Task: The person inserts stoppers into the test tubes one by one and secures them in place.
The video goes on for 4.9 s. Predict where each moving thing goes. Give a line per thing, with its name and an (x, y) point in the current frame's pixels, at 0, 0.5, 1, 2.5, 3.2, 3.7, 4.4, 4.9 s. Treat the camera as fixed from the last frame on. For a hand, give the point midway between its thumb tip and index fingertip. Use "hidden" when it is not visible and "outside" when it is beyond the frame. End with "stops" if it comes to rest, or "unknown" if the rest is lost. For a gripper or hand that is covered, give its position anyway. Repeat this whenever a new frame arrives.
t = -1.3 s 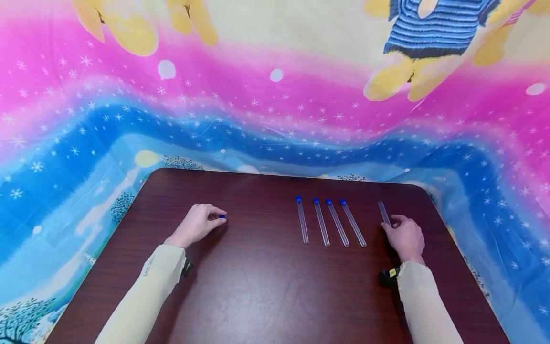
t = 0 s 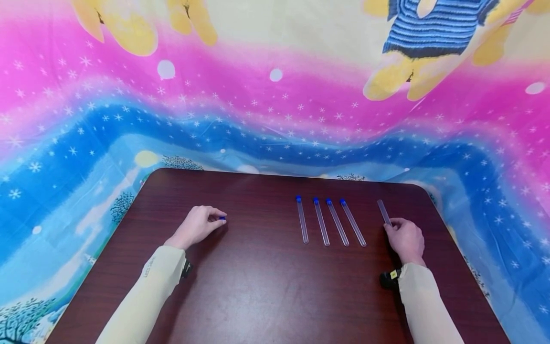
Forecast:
blue stopper: (223, 218) (224, 218) (225, 217) (228, 215) (235, 210) (243, 206) (252, 203) (257, 196)
clear test tube: (386, 217) (382, 214) (378, 212) (364, 208) (356, 207) (350, 207) (341, 208) (335, 210)
left hand: (228, 220) (229, 220) (229, 220) (233, 217) (240, 212) (248, 209) (257, 204) (262, 198)
right hand: (392, 224) (388, 221) (383, 217) (369, 213) (360, 212) (354, 213) (346, 214) (340, 216)

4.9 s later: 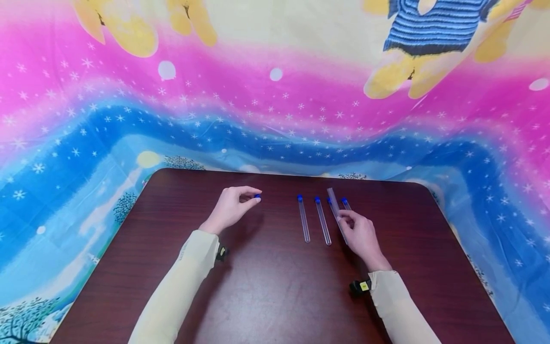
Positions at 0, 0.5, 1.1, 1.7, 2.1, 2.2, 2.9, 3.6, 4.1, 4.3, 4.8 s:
blue stopper: (258, 196) (263, 192) (267, 185) (270, 182) (272, 184) (273, 185) (279, 189) (282, 191) stops
clear test tube: (336, 209) (331, 210) (322, 210) (311, 213) (305, 214) (303, 213) (298, 213) stops
left hand: (263, 197) (268, 193) (272, 186) (275, 182) (277, 184) (277, 184) (284, 188) (286, 190) (287, 192) stops
right hand: (341, 215) (335, 217) (327, 216) (315, 219) (310, 221) (308, 221) (303, 222) stops

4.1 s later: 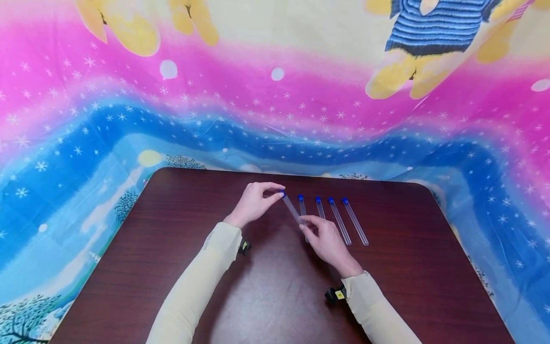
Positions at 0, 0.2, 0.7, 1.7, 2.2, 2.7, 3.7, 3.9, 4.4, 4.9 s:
blue stopper: (283, 192) (283, 193) (284, 193) (286, 191) (285, 192) (288, 193) (285, 192) (289, 193) (293, 193) (318, 181)
clear test tube: (296, 213) (296, 213) (296, 213) (295, 213) (295, 213) (296, 212) (296, 210) (299, 211) (304, 211) (325, 199)
left hand: (287, 192) (288, 194) (291, 194) (292, 194) (292, 194) (294, 194) (293, 195) (295, 195) (298, 195) (294, 189)
right hand: (301, 223) (301, 223) (302, 221) (298, 222) (298, 221) (299, 218) (298, 216) (300, 216) (305, 214) (327, 202)

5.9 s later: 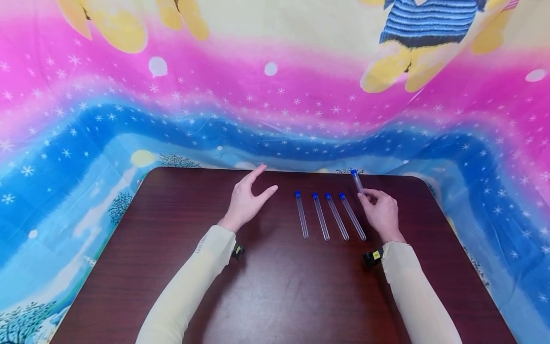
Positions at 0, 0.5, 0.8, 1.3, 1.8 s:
blue stopper: (354, 173) (354, 188) (355, 193) (352, 196) (352, 196)
clear test tube: (361, 191) (364, 206) (365, 209) (364, 217) (364, 217)
left hand: (274, 176) (265, 165) (266, 165) (262, 162) (265, 152)
right hand: (364, 192) (367, 206) (368, 210) (370, 199) (355, 162)

